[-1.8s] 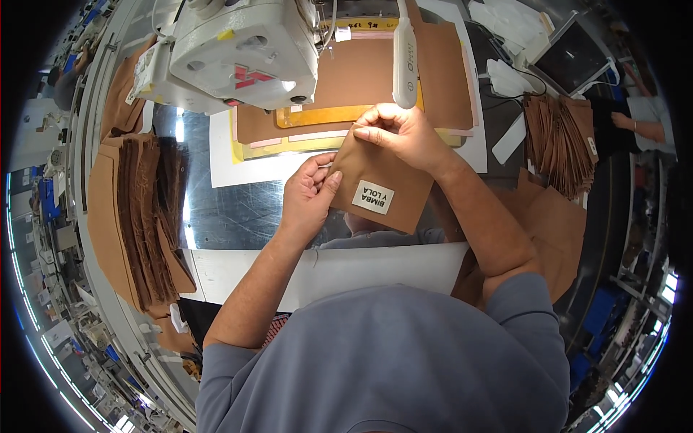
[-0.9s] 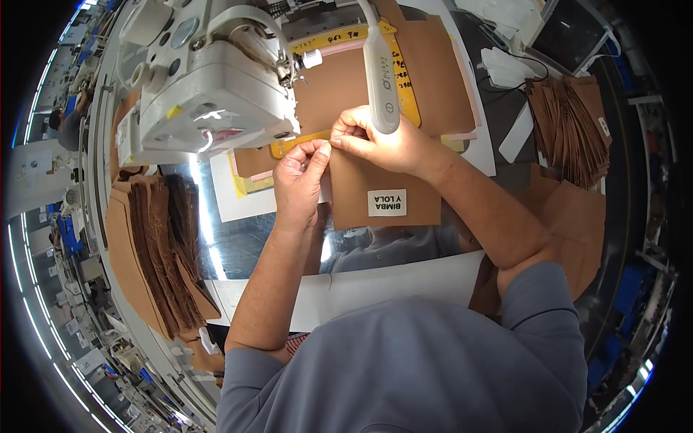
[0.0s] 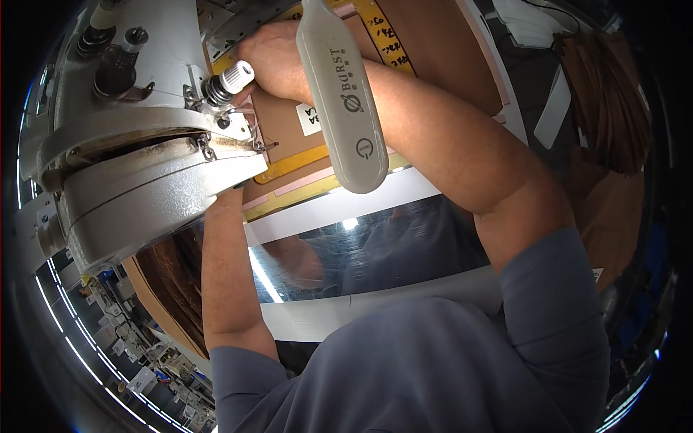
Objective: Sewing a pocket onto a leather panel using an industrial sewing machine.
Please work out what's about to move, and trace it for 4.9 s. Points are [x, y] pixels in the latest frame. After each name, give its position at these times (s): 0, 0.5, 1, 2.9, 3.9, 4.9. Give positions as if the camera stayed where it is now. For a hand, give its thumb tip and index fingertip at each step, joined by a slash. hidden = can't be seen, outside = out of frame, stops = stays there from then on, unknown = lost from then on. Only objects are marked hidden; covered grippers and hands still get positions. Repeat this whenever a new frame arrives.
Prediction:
left hand: [241, 140]/[235, 126] [256, 120]/[250, 102] [260, 114]/[252, 90] [271, 145]/[263, 103] [290, 186]/[277, 152] [300, 182]/[276, 151]
right hand: [254, 75]/[257, 72] [263, 73]/[263, 67] [271, 102]/[269, 81] [279, 73]/[266, 46] [277, 107]/[265, 77] [272, 108]/[260, 70]

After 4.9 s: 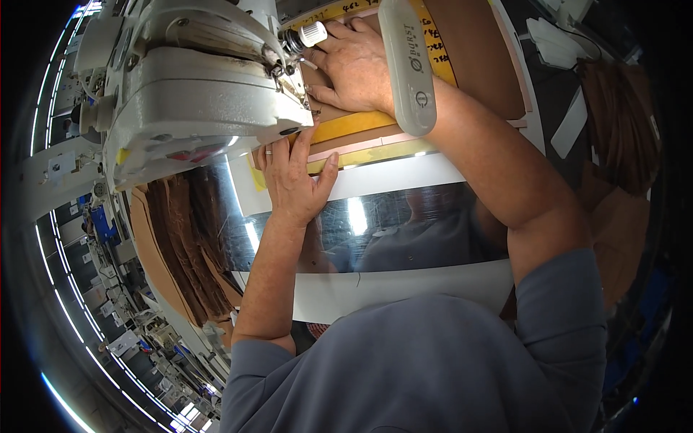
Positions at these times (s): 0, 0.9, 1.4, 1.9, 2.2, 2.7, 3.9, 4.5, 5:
brown pocket piece with BIMBA Y LOLA label: [363, 71] [360, 69] [362, 66] [362, 64] [365, 64] [370, 61] stops
left hand: [330, 156]/[313, 122] [326, 144]/[307, 120] [316, 117]/[311, 118] [313, 131]/[307, 131] [330, 143]/[318, 128] [340, 146]/[325, 124] [355, 142]/[326, 118] [361, 148]/[332, 114] [357, 155]/[330, 120]
right hand: [316, 83]/[310, 46] [320, 78]/[313, 47] [314, 79]/[312, 49] [318, 78]/[308, 48] [314, 77]/[306, 40] [318, 77]/[313, 38] [335, 97]/[331, 44] [337, 101]/[328, 42] [330, 95]/[330, 43]

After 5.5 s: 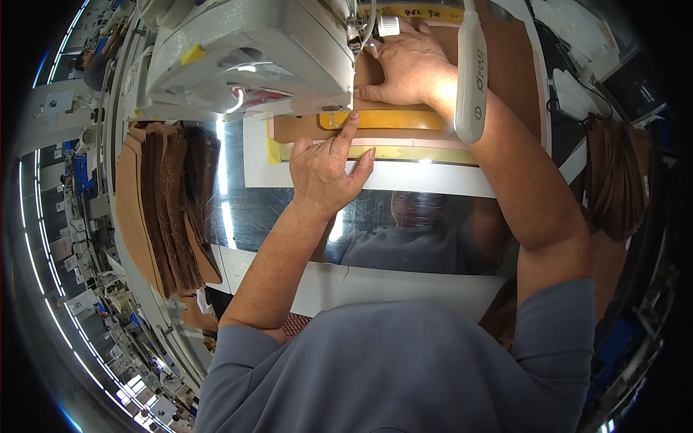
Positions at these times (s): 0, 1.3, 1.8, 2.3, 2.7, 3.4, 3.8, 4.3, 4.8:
brown pocket piece with BIMBA Y LOLA label: [407, 67] [409, 62] [407, 68] [409, 87] [410, 100] [410, 124] [410, 137] [410, 148] [408, 149]
sewing template with yellow frame and white base: [403, 67] [404, 62] [403, 69] [404, 84] [406, 98] [407, 122] [406, 133] [406, 145] [402, 146]
large brown leather panel: [407, 71] [409, 67] [408, 73] [409, 89] [413, 103] [413, 127] [411, 138] [411, 150] [408, 151]
left hand: [368, 151]/[356, 112] [364, 145]/[358, 110] [365, 150]/[355, 119] [367, 162]/[352, 123] [367, 178]/[353, 139] [366, 205]/[356, 166] [364, 218]/[356, 178] [364, 223]/[357, 187] [367, 152]/[360, 121]
right hand: [359, 90]/[371, 40] [365, 90]/[367, 37] [360, 91]/[361, 38] [361, 85]/[362, 51] [367, 83]/[357, 58] [368, 115]/[360, 85] [367, 132]/[360, 99] [370, 142]/[364, 108] [439, 110]/[443, 99]

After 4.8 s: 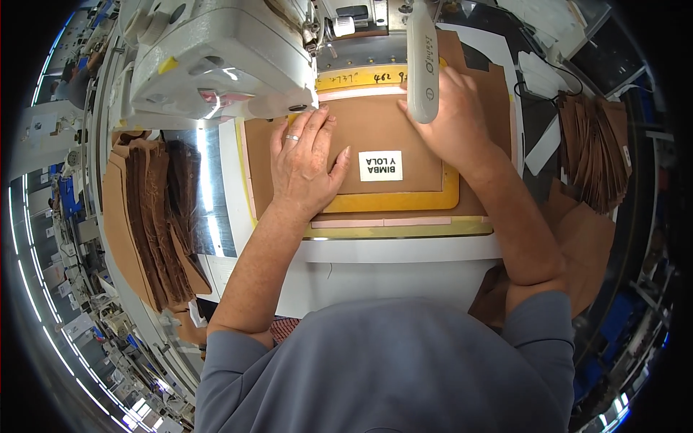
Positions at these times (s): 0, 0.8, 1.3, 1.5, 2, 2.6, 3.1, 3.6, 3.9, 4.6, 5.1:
left hand: [340, 151]/[331, 122] [342, 149]/[330, 114] [347, 146]/[334, 114] [363, 145]/[354, 111] [390, 160]/[376, 106] [394, 173]/[385, 114] [403, 179]/[390, 105] [403, 173]/[388, 106] [402, 176]/[392, 107] [402, 174]/[388, 112] [407, 174]/[396, 109]
right hand: [407, 103]/[409, 92] [430, 102]/[432, 93] [433, 97]/[439, 98] [431, 100]/[438, 102] [433, 106]/[437, 104] [434, 101]/[440, 100] [428, 127]/[433, 127] [433, 106]/[438, 103] [433, 112]/[436, 112] [431, 100]/[438, 99] [432, 96]/[442, 99]

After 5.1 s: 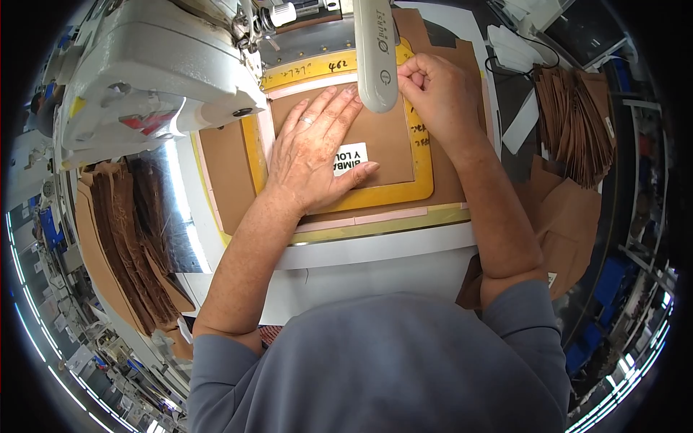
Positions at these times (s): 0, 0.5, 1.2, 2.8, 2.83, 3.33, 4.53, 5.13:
brown pocket piece with BIMBA Y LOLA label: [344, 139] [343, 138] [343, 137] [340, 137] [340, 137] [340, 137] [316, 140] [294, 145]
sewing template with yellow frame and white base: [339, 135] [339, 135] [339, 135] [333, 136] [332, 136] [332, 135] [308, 139] [285, 144]
large brown leather panel: [345, 140] [345, 140] [345, 140] [338, 139] [338, 139] [338, 139] [316, 142] [297, 146]
left hand: [374, 165]/[355, 97] [386, 160]/[383, 96] [378, 165]/[371, 98] [339, 157]/[324, 107] [339, 156]/[321, 107] [329, 152]/[305, 107] [298, 158]/[271, 110] [289, 154]/[265, 107]
right hand: [394, 79]/[405, 80] [395, 112]/[396, 92] [389, 118]/[392, 85] [341, 133]/[332, 99] [340, 133]/[332, 98] [336, 133]/[332, 94] [312, 136]/[305, 97] [298, 139]/[294, 98]

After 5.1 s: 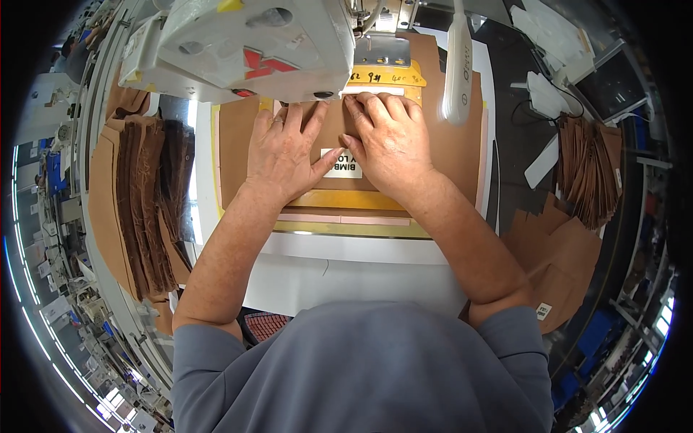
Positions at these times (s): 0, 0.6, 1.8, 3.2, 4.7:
brown pocket piece with BIMBA Y LOLA label: [341, 142] [322, 143] [287, 145] stops
sewing template with yellow frame and white base: [337, 139] [318, 139] [282, 142] stops
large brown leather panel: [346, 143] [332, 143] [300, 146] stops
left hand: [334, 149]/[322, 100] [321, 144]/[314, 101] [328, 152]/[329, 108] [334, 148]/[341, 109] [332, 151]/[340, 111]
right hand: [347, 138]/[351, 99] [349, 144]/[355, 108] [342, 153]/[341, 119] [344, 200]/[343, 185] [395, 98]/[430, 77]

